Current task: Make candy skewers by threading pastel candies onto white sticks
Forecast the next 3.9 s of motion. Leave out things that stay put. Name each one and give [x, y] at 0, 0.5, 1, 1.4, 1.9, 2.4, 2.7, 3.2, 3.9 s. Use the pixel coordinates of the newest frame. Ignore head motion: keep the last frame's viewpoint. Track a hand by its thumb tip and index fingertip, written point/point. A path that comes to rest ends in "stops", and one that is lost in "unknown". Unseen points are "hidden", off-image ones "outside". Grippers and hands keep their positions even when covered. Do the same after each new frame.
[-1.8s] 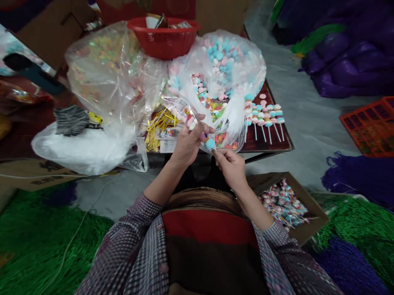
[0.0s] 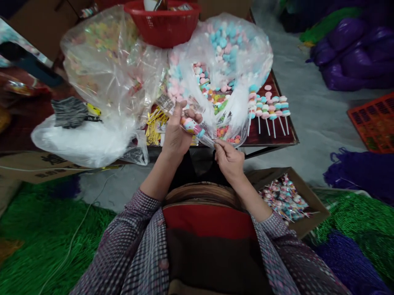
pastel candy skewer with blue bottom candy: [190, 125] [189, 122] [187, 126] [190, 108] [193, 111] [188, 111] [183, 112] [217, 130] [168, 115]
clear printed candy wrapper: [183, 120] [186, 119] [184, 122] [189, 107] [191, 109] [187, 109] [183, 110] [220, 126] [168, 113]
left hand: [176, 97]/[187, 95] [193, 104]/[196, 114] [187, 105]/[191, 110] [202, 121]/[203, 122] [207, 132]/[201, 143] [206, 116]/[207, 110] [199, 121]/[204, 130] [219, 143]/[215, 149] [169, 126]/[173, 136]
right hand: [213, 144]/[211, 142] [208, 146]/[207, 146] [204, 140]/[203, 150] [208, 139]/[204, 144] [210, 137]/[209, 143] [204, 141]/[203, 147] [202, 143]/[204, 153] [207, 123]/[210, 122] [173, 110]/[175, 111]

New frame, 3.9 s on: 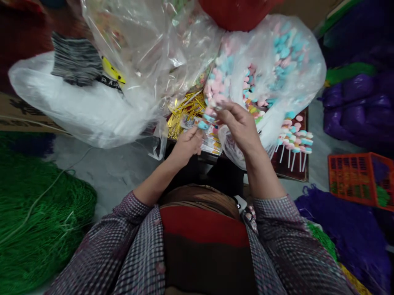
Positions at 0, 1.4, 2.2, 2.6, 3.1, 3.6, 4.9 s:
pastel candy skewer with blue bottom candy: [209, 115] [220, 117] [237, 131] [234, 123] [248, 136] [235, 121] hidden
clear printed candy wrapper: [210, 112] [222, 114] [239, 129] [236, 121] [248, 135] [235, 119] hidden
gold twist tie: hidden [215, 132] [226, 145] [224, 138] [246, 142] [232, 143] hidden
right hand: [217, 111]/[214, 111] [218, 135]/[212, 136] [224, 143]/[225, 146] [226, 138]/[225, 144] [250, 132]/[244, 135] [238, 143]/[234, 148] [274, 190]/[270, 182]

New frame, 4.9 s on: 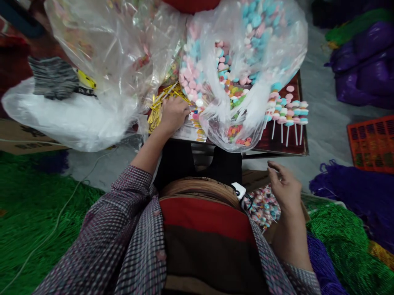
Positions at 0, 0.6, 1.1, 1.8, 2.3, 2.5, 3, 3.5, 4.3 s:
clear printed candy wrapper: [187, 117] [208, 121] [219, 135] [227, 135] [215, 122] [216, 119] [211, 124] [208, 122] [206, 101]
pastel candy skewer with blue top candy: [271, 107] [271, 107] [271, 107] [271, 107] [271, 107] [271, 107] [271, 107] [272, 102] [248, 118]
left hand: [188, 111]/[186, 114] [216, 123]/[213, 121] [216, 133]/[206, 140] [227, 138]/[218, 143] [221, 128]/[213, 136] [221, 127]/[213, 134] [213, 128]/[211, 129] [209, 126]/[208, 128] [206, 100]/[200, 110]
right hand: [268, 168]/[266, 162] [218, 125]/[218, 117] [228, 131]/[226, 132] [240, 131]/[236, 148] unknown

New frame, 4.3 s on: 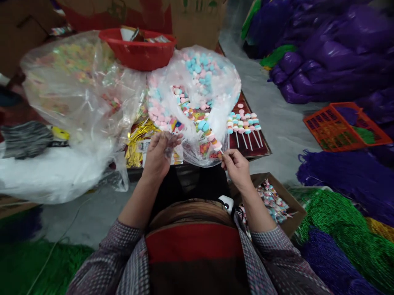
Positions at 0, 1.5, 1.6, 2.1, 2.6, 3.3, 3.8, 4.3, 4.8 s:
clear printed candy wrapper: [169, 134] [161, 147] [164, 148] [170, 150] [174, 154] [180, 159] [181, 164] [190, 138] [173, 125]
pastel candy skewer with blue top candy: [211, 137] [196, 150] [201, 148] [205, 149] [204, 155] [201, 160] [198, 165] [200, 148] [191, 144]
left hand: [165, 135]/[166, 141] [155, 146]/[158, 147] [158, 148]/[161, 148] [165, 150]/[168, 150] [170, 151]/[173, 152] [179, 159]/[180, 157] [185, 168]/[185, 161] [199, 150]/[208, 153] [175, 119]/[171, 100]
right hand: [224, 154]/[223, 157] [206, 166]/[201, 163] [210, 164]/[204, 161] [221, 162]/[215, 158] [222, 163]/[217, 161] [216, 165]/[214, 165] [214, 167]/[214, 167] [208, 161]/[207, 162] [203, 158]/[200, 157]

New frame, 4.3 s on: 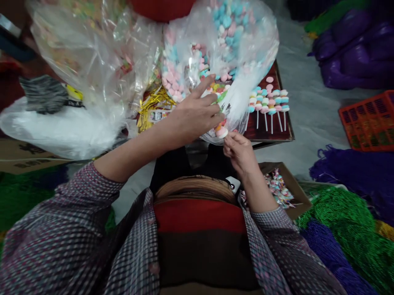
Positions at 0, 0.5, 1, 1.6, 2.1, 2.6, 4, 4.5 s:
clear printed candy wrapper: [207, 107] [193, 81] [199, 75] [184, 84] [186, 101] [190, 97] [169, 96] [184, 103]
pastel candy skewer with blue top candy: [216, 121] [207, 114] [206, 117] [203, 118] [203, 116] [200, 115] [194, 114] [197, 120]
left hand: [215, 121]/[225, 126] [198, 67]/[192, 48] [212, 88]/[209, 68] [187, 70]/[189, 67] [180, 76]/[194, 69] [204, 80]/[207, 65] [176, 72]/[191, 71] [188, 81]/[203, 84]
right hand: [224, 136]/[221, 138] [220, 130]/[215, 131] [216, 133]/[211, 142] [218, 134]/[215, 131] [219, 137]/[214, 141] [216, 138]/[210, 139] [219, 139]/[217, 137] [215, 140]/[211, 148]

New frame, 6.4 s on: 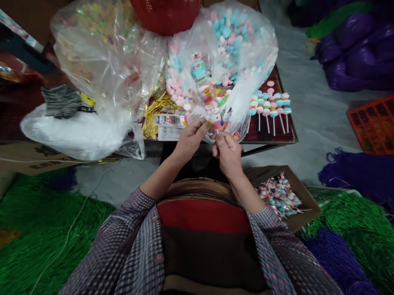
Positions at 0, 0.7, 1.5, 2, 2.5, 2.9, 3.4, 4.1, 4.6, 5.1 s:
clear printed candy wrapper: [206, 92] [189, 108] [207, 115] [218, 127] [223, 121] [208, 121] [146, 98] [127, 106] [141, 100] [169, 96]
pastel candy skewer with blue top candy: [206, 92] [190, 108] [207, 117] [217, 128] [221, 125] [207, 123] [146, 98] [127, 106] [141, 100] [169, 97]
gold twist tie: hidden hidden hidden hidden hidden hidden hidden hidden [165, 104] [170, 114]
left hand: [211, 122]/[210, 131] [204, 109]/[208, 106] [218, 138]/[210, 151] [207, 139]/[209, 129] [213, 143]/[211, 153] [194, 137]/[200, 149] [151, 115]/[155, 125] [136, 118]/[141, 124] [147, 112]/[151, 121] [167, 113]/[167, 122]
right hand: [218, 134]/[209, 140] [210, 136]/[205, 144] [237, 122]/[222, 123] [206, 136]/[206, 127] [212, 130]/[212, 122] [196, 129]/[200, 122] [165, 102]/[167, 106] [166, 103]/[165, 107] [163, 103]/[167, 108] [172, 116]/[172, 119]

